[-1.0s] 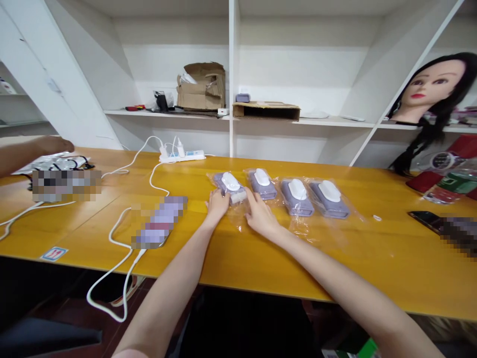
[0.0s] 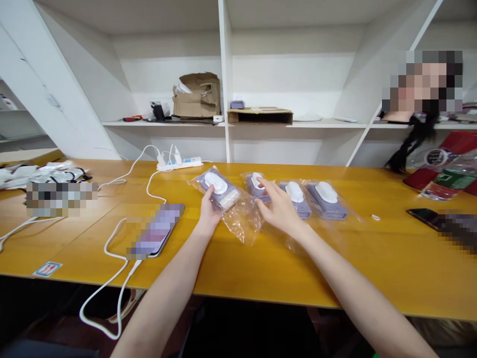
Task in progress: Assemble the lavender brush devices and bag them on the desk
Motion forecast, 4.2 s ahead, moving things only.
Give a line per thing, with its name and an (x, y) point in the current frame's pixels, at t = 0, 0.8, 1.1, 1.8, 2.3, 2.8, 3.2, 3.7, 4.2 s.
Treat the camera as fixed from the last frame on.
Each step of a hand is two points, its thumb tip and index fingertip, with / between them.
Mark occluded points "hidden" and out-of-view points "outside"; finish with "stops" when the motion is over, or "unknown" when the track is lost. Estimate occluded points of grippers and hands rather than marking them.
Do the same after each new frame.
lavender brush device: (218, 188) (219, 185) (216, 185) (245, 188) (244, 192) (242, 196) (242, 199) stops
clear plastic bag: (230, 203) (230, 196) (227, 195) (251, 195) (245, 193) (242, 193) (239, 189) (239, 188) (235, 188)
white roller end piece: (230, 199) (233, 195) (231, 194) hidden hidden hidden (248, 218) stops
left hand: (215, 183)/(220, 181) (210, 183)/(219, 176) (206, 183)/(215, 176) (242, 193)/(246, 191) (232, 196)/(232, 195) (227, 195)/(227, 193) (223, 193)/(224, 191) (222, 191)/(223, 189) (220, 190)/(221, 189)
right hand: (261, 201)/(253, 183) (247, 231)/(234, 227) (252, 219)/(250, 217) (261, 203)/(260, 200) (254, 209)/(253, 206) (251, 210)/(251, 209) (246, 212)/(246, 213) (244, 220)/(245, 220) (246, 221)/(247, 221)

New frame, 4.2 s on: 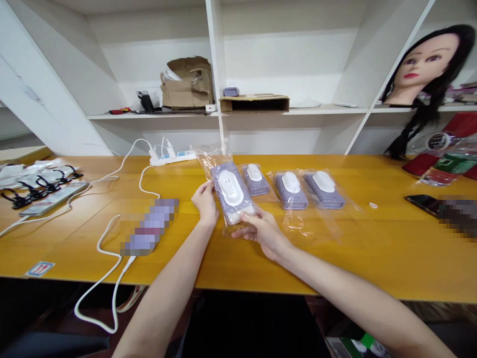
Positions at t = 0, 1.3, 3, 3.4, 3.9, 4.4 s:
lavender brush device: (233, 194) (268, 165) (255, 197) (224, 174) (225, 184) (227, 185)
clear plastic bag: (224, 180) (203, 169) stops
clear plastic cap: hidden (298, 179) (283, 193) (253, 229) (265, 209) (281, 202)
white roller end piece: (241, 214) (297, 179) (282, 193) (239, 153) (241, 168) (243, 171)
right hand: (240, 214)/(241, 214) (297, 171)/(293, 171) unknown

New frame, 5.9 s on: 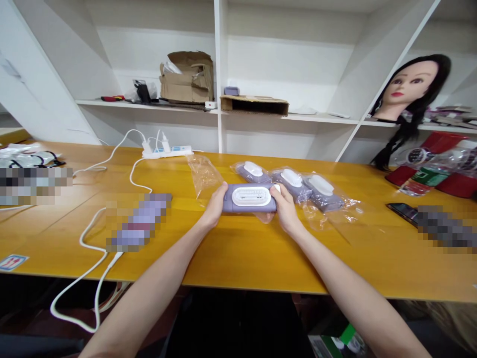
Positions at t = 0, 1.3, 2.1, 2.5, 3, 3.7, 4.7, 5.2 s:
lavender brush device: (250, 199) (253, 198) (252, 199) (266, 200) (264, 199) (249, 200) stops
left hand: (228, 182)/(236, 186) (234, 191)/(235, 186) (232, 186)/(235, 193) (247, 205)/(248, 198) (242, 195)/(245, 189) (225, 182)/(230, 191) unknown
right hand: (269, 186)/(270, 191) (282, 185)/(274, 183) (277, 184)/(272, 181) (287, 181)/(283, 179) (281, 180)/(280, 187) (275, 187)/(268, 185) (276, 187)/(272, 188) (271, 191)/(268, 187)

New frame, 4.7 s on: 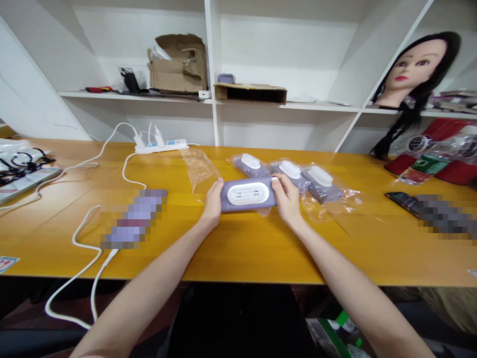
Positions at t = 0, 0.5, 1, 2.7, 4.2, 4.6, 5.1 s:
lavender brush device: (248, 195) (247, 196) (247, 196) (246, 196) (252, 187) (246, 199) (232, 210)
right hand: (274, 180)/(270, 181) (269, 184)/(266, 179) (267, 188)/(264, 179) (272, 180)/(266, 181) (278, 175)/(272, 176) (267, 182)/(264, 179) (254, 191)/(257, 199)

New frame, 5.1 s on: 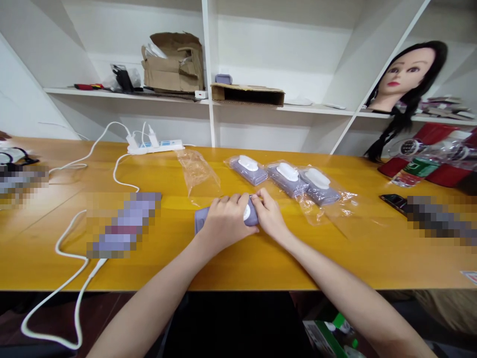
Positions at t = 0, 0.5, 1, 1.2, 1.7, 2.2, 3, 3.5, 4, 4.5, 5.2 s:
lavender brush device: (230, 214) (235, 211) (233, 210) (233, 208) (234, 208) (237, 207) (237, 206) (236, 207) (243, 205) (237, 217) (244, 201)
white roller end piece: hidden hidden hidden hidden (259, 207) (262, 197) (261, 201) (260, 196) (266, 193) (255, 202) (267, 198)
left hand: (253, 225)/(247, 200) (256, 219)/(248, 193) (254, 220)/(252, 191) (258, 218)/(250, 189) (256, 219)/(251, 189) (258, 215)/(254, 188) (261, 218)/(253, 187) (260, 217)/(253, 187) (248, 199)/(246, 179) (248, 209)/(247, 207) (247, 220)/(249, 175)
right hand: (253, 195)/(256, 203) (255, 192)/(258, 197) (255, 191)/(256, 195) (255, 190)/(257, 196) (256, 188)/(257, 193) (255, 193)/(255, 191) (258, 191)/(261, 195) (256, 187)/(261, 193) (262, 196)/(256, 187) (255, 206)/(248, 198) (267, 183)/(265, 190)

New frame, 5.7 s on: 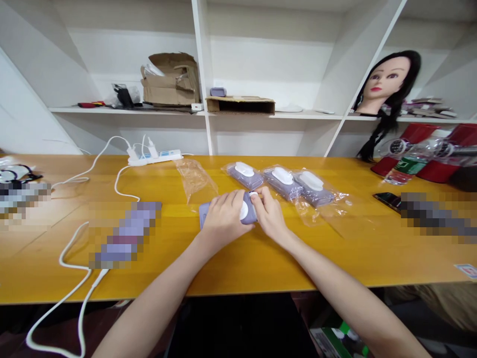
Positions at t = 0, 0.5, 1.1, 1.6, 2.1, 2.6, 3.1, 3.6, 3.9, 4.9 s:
lavender brush device: (231, 211) (233, 210) (232, 211) (232, 210) (239, 203) (229, 197) (226, 210) (228, 193) (241, 214) (248, 194)
white roller end piece: (253, 196) (253, 195) (254, 206) (252, 199) (268, 192) (278, 212) (283, 225) (278, 226) (278, 226) hidden
left hand: (249, 222)/(247, 194) (250, 218)/(244, 192) (249, 219)/(245, 192) (251, 220)/(243, 191) (247, 214)/(236, 184) (240, 205)/(224, 179) (221, 184)/(222, 190) (238, 207)/(223, 175) (247, 239)/(248, 191) (239, 210)/(238, 179)
right hand: (253, 194)/(253, 199) (253, 193)/(253, 197) (251, 189)/(253, 194) (249, 192)/(255, 202) (275, 176)/(271, 189) (268, 199)/(278, 208) (268, 220)/(280, 221) (269, 209)/(278, 214) (257, 196)/(247, 187) (262, 200)/(261, 186)

